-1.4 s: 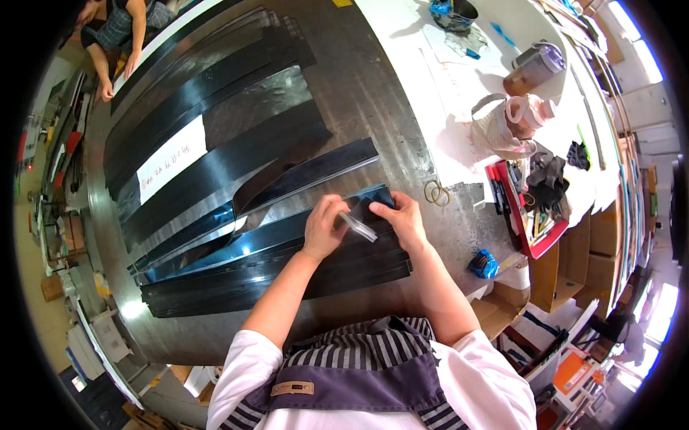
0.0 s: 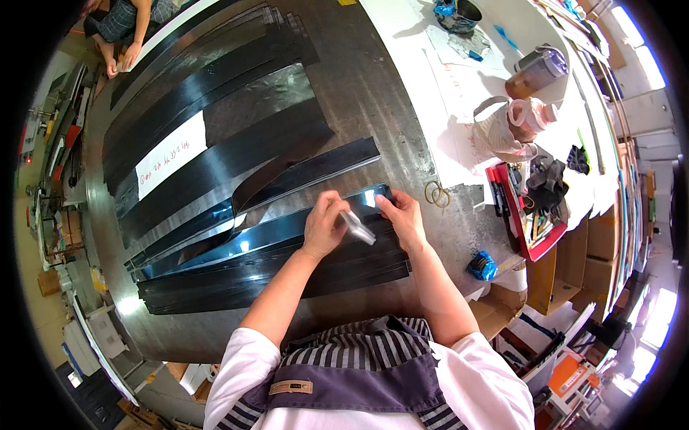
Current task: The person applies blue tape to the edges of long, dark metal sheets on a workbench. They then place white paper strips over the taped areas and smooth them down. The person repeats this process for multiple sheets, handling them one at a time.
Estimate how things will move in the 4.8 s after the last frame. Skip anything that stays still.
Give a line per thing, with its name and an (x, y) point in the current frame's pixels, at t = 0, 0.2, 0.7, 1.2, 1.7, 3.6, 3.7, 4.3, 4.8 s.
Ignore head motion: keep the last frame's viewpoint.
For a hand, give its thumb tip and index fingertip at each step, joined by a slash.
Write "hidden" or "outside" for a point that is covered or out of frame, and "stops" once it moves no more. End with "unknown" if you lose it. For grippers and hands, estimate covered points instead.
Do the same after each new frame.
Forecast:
left hand: (346, 223)/(346, 207) (346, 221)/(347, 204) (347, 220)/(348, 205) (345, 220)/(347, 206) (347, 222)/(347, 207) (348, 221)/(347, 208) (347, 221)/(347, 208) (344, 221)/(347, 208) (320, 199)/(303, 163)
right hand: (375, 204)/(380, 199) (369, 207)/(377, 201) (368, 209)/(377, 200) (369, 207)/(376, 198) (370, 207)/(378, 196) (375, 203)/(383, 191) (375, 204)/(382, 191) (373, 217)/(393, 186) (361, 200)/(360, 198)

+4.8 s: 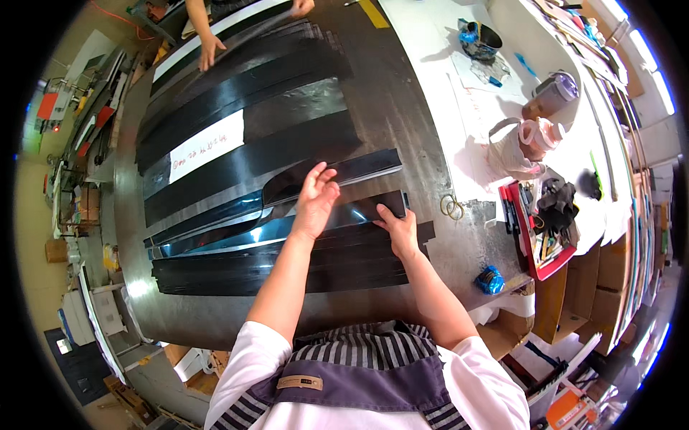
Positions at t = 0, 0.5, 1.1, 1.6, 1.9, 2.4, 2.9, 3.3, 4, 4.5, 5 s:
flat dark blue metal strip: (282, 228) (270, 220) (270, 236) (277, 226) (280, 232) (283, 236) (326, 227) (332, 243) (304, 303) (297, 308) (284, 317)
curled dark metal strip: (265, 200) (265, 200) (265, 200) (265, 200) (265, 200) (265, 200) (265, 200) (265, 200) (265, 200) (265, 200) (267, 224)
left hand: (343, 198)/(331, 166) (345, 211)/(342, 186) (168, 266)/(166, 254) (173, 257)/(171, 242) (174, 260)/(172, 244) (172, 262)/(170, 245) (167, 261)/(162, 248) (241, 264)/(284, 265) (184, 310)/(190, 297) (192, 320)/(188, 324) (167, 257)/(161, 255)
right hand: (380, 206)/(379, 204) (331, 243)/(331, 209) (349, 204)/(353, 185) (366, 208)/(373, 194) (378, 204)/(380, 195) (395, 200)/(398, 196) (461, 200)/(457, 194) (430, 324)/(414, 267) (393, 299)/(399, 291) (353, 307)/(360, 317) (321, 176)/(330, 188)

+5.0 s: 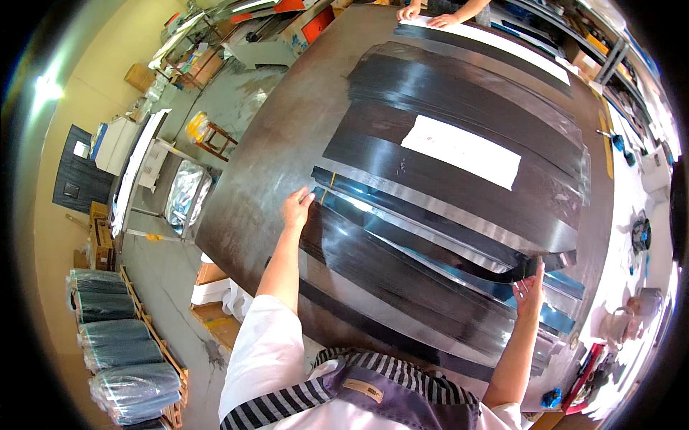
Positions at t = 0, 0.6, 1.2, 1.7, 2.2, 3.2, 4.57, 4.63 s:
bundle of dark blue metal strips: (431, 256) (431, 256) (430, 253) (439, 241) (420, 243) (492, 288) (484, 279) (485, 279)
left hand: (310, 197)/(301, 189) (314, 194)/(310, 190) (314, 195)/(312, 191) (324, 196)/(323, 193) (326, 196)/(325, 194) (421, 278)/(434, 262) (524, 309)/(539, 290) (524, 310)/(540, 290)
right hand: (541, 266)/(528, 274) (586, 315)/(588, 301) (545, 290)/(555, 280) (334, 199)/(331, 196) (340, 202)/(342, 201) (453, 389)/(460, 381) (549, 342)/(556, 333) (548, 339)/(555, 328)

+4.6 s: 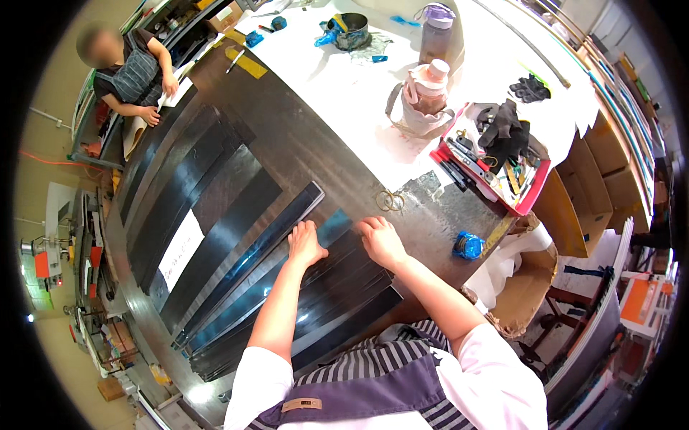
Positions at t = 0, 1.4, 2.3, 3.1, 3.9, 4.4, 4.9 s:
bundle of dark blue metal strips: (256, 295) (273, 286) (265, 297) (272, 292) (269, 290) (258, 273) (258, 273)
yellow rubber band: hidden (383, 200) (351, 230) (308, 246) stops
left hand: (324, 253)/(311, 227) (312, 250)/(318, 243) (324, 241)/(324, 234) (287, 238)/(282, 233) (326, 253)/(305, 221) (297, 370)/(274, 359) (309, 369)/(276, 358)
right hand: (367, 238)/(359, 226) (367, 212)/(378, 205) (363, 206)/(364, 192) (334, 228)/(337, 222) (327, 219)/(329, 216) (402, 256)/(398, 246) (369, 321)/(349, 314)

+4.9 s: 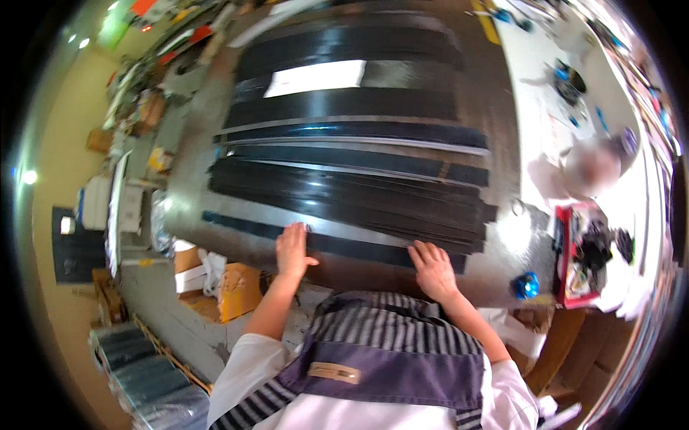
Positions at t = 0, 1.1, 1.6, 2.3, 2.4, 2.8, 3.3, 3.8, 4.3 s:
flat dark blue metal strip: (334, 245) (336, 241) (335, 239) (335, 239) (335, 239) (335, 239) (332, 231) (327, 232) (327, 232)
small dark blade: hidden hidden hidden hidden (543, 230) (528, 244) (345, 281) (303, 282) (312, 291)
left hand: (314, 262)/(303, 226) (286, 245)/(293, 221) (327, 267)/(336, 269) (328, 292)/(339, 291) (330, 298)/(339, 296) (318, 292)/(324, 285) (223, 221)/(209, 214) (223, 219)/(221, 209) (220, 224)/(223, 214)
right hand: (419, 268)/(414, 249) (415, 266)/(416, 245) (474, 278)/(485, 268) (544, 234)/(545, 233) (542, 236)/(543, 234) (530, 247)/(532, 245) (348, 286)/(350, 280) (304, 287)/(306, 282) (309, 297)/(314, 291)

